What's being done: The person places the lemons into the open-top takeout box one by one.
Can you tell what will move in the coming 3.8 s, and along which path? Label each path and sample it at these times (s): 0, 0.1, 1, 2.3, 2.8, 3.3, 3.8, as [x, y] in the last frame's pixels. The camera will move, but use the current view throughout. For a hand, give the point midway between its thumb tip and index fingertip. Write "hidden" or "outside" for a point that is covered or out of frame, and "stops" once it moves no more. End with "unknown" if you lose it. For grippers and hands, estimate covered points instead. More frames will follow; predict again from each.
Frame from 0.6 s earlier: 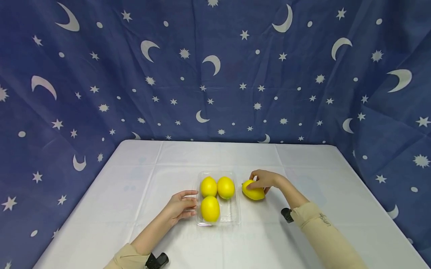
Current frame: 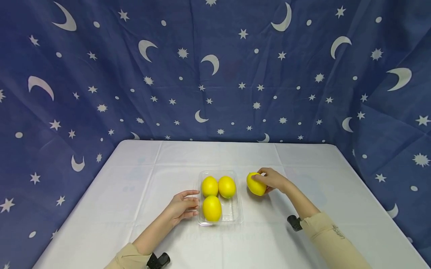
yellow lemon: [257, 184] [256, 184] [250, 187] [235, 200] [232, 204] stops
right hand: [253, 178] [252, 178] [247, 179] [231, 193] [228, 199] [228, 204] [228, 206]

